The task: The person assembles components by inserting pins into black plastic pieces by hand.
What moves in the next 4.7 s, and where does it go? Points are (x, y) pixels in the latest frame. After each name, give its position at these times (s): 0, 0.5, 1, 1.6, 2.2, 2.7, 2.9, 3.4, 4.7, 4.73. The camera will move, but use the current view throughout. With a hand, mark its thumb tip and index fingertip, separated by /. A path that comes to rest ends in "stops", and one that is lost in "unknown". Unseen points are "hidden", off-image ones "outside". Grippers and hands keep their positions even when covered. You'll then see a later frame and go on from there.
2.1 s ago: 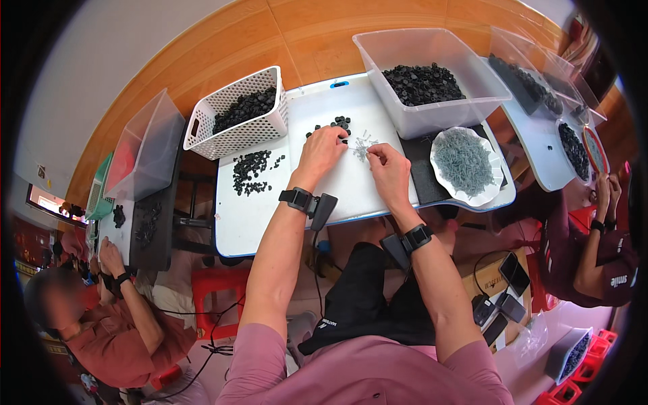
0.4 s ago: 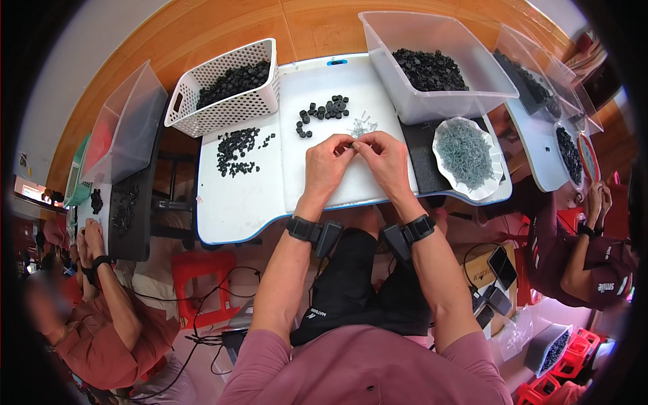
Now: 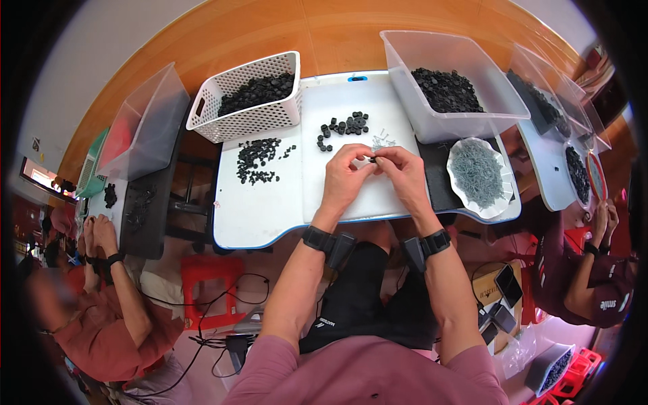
left hand: (374, 164)/(372, 155) (344, 136)/(347, 122) (341, 142)/(343, 135) (361, 166)/(359, 152) (365, 168)/(362, 156) (367, 168)/(363, 153) (367, 168)/(364, 155) stops

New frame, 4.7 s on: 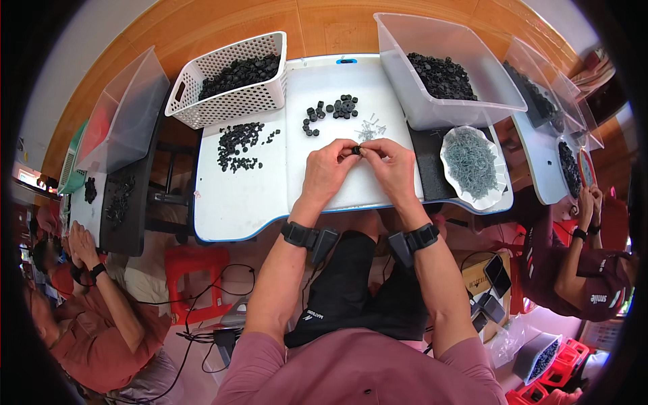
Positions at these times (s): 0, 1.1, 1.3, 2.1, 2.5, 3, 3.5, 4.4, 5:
small black plastic piece: (316, 133) (316, 133) (316, 133) (316, 133) (316, 133) (316, 133) (316, 133) (316, 133) (341, 137)
thin metal pin: hidden hidden hidden hidden hidden hidden hidden (378, 130) (363, 136)
left hand: (357, 156)/(353, 144) (353, 156)/(349, 144) (355, 155)/(353, 143) (356, 156)/(355, 148) (355, 157)/(355, 147) (353, 153)/(351, 144) (352, 149)/(346, 141) (282, 79)/(278, 65) (339, 144)/(336, 134)
right hand: (364, 149)/(364, 145) (360, 156)/(358, 152) (359, 154)/(358, 147) (362, 151)/(364, 148) (361, 151)/(362, 147) (389, 135)/(390, 135) (381, 140)/(381, 138) (382, 136)/(383, 130) (368, 141)/(368, 136)

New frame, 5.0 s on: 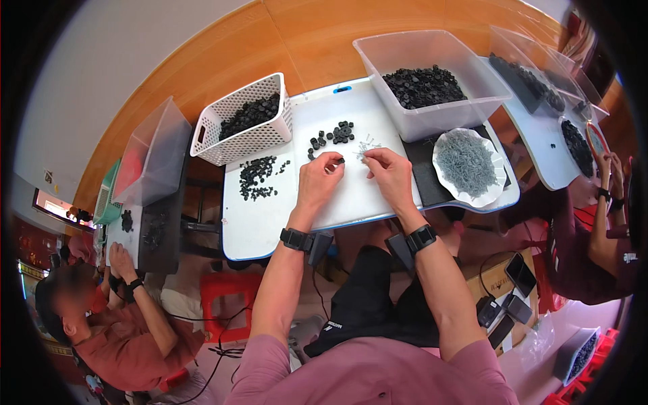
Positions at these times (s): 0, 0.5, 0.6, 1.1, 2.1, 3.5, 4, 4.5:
small black plastic piece: (340, 160) (355, 167) (355, 167) (355, 169) (354, 165) hidden (348, 165) (352, 167)
left hand: (342, 167)/(338, 157) (357, 172)/(353, 163) (357, 172)/(353, 163) (357, 172)/(354, 164) (357, 170)/(354, 164) (333, 151)/(326, 143) (352, 171)/(344, 162) (357, 172)/(352, 162)

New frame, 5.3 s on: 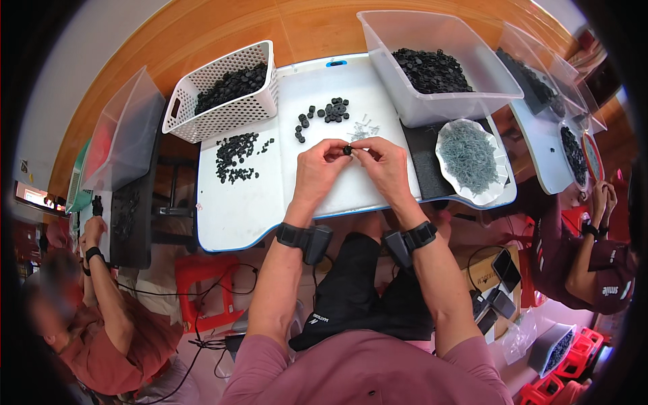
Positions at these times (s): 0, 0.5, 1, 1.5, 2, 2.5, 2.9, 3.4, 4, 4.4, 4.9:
small black plastic piece: (347, 150) (349, 149) (350, 151) (348, 151) (343, 151) (345, 147) (344, 146) (344, 147) (325, 131) hidden hidden
left hand: (350, 158)/(345, 144) (350, 156)/(346, 142) (352, 156)/(347, 144) (350, 157)/(346, 146) (347, 155)/(346, 145) (347, 153)/(349, 146) (346, 152)/(346, 145) (349, 152)/(345, 144) (329, 134)/(321, 122) (272, 98)/(271, 81) (301, 147)/(301, 135)
right hand: (356, 151)/(354, 144) (358, 148)/(355, 143) (359, 149)/(357, 144) (356, 150)/(354, 146) (352, 153)/(349, 148) (355, 154)/(352, 146) (380, 138)/(386, 126) (379, 135)/(383, 130) (380, 133)/(379, 130) (378, 128)/(375, 126) (374, 131)/(373, 128)

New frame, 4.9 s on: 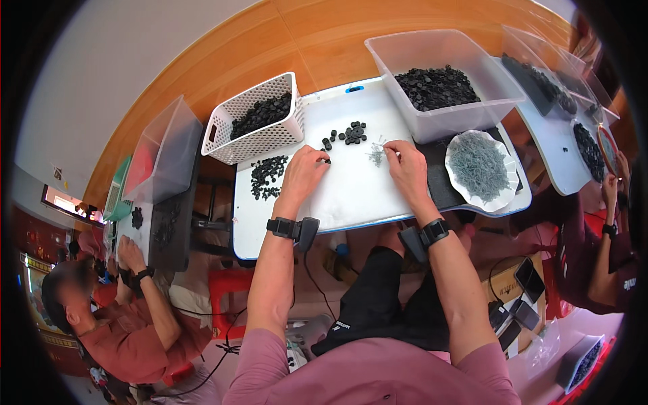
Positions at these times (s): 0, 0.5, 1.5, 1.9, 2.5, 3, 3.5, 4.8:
small black plastic piece: (327, 161) (370, 163) (371, 165) (370, 158) hidden hidden hidden (367, 164)
thin metal pin: (383, 147) (373, 159) hidden hidden hidden hidden hidden hidden
left hand: (326, 167)/(326, 157) (372, 166)/(369, 158) (374, 170)/(372, 161) (369, 166)/(367, 155) (329, 127)/(329, 120) (334, 133)/(335, 131) (331, 138)/(328, 129) (371, 169)/(366, 158)
right hand: (390, 149)/(388, 147) (377, 160)/(375, 156) (377, 165)/(379, 161) (376, 160)/(374, 155) (382, 157)/(381, 151) (380, 159)/(380, 153) (381, 158)/(382, 153) (376, 164)/(376, 157)

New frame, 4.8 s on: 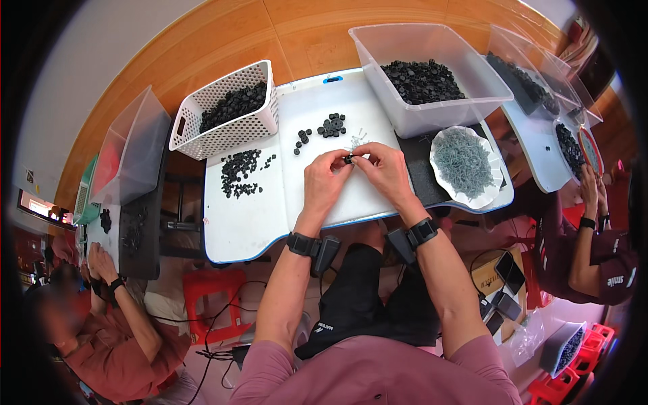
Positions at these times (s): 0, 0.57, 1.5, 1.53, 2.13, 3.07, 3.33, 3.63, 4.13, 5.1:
left hand: (350, 164)/(346, 153) (349, 163)/(344, 152) (349, 166)/(346, 156) (349, 166)/(346, 156) (348, 163)/(344, 156) (349, 162)/(349, 156) (350, 163)/(349, 158) (349, 165)/(349, 156) (345, 167)/(344, 155) (299, 147)/(292, 141)
right hand: (356, 159)/(357, 151) (357, 159)/(355, 153) (357, 162)/(354, 157) (357, 162)/(354, 158) (353, 160)/(352, 157) (357, 155)/(356, 152) (362, 152)/(362, 149) stops

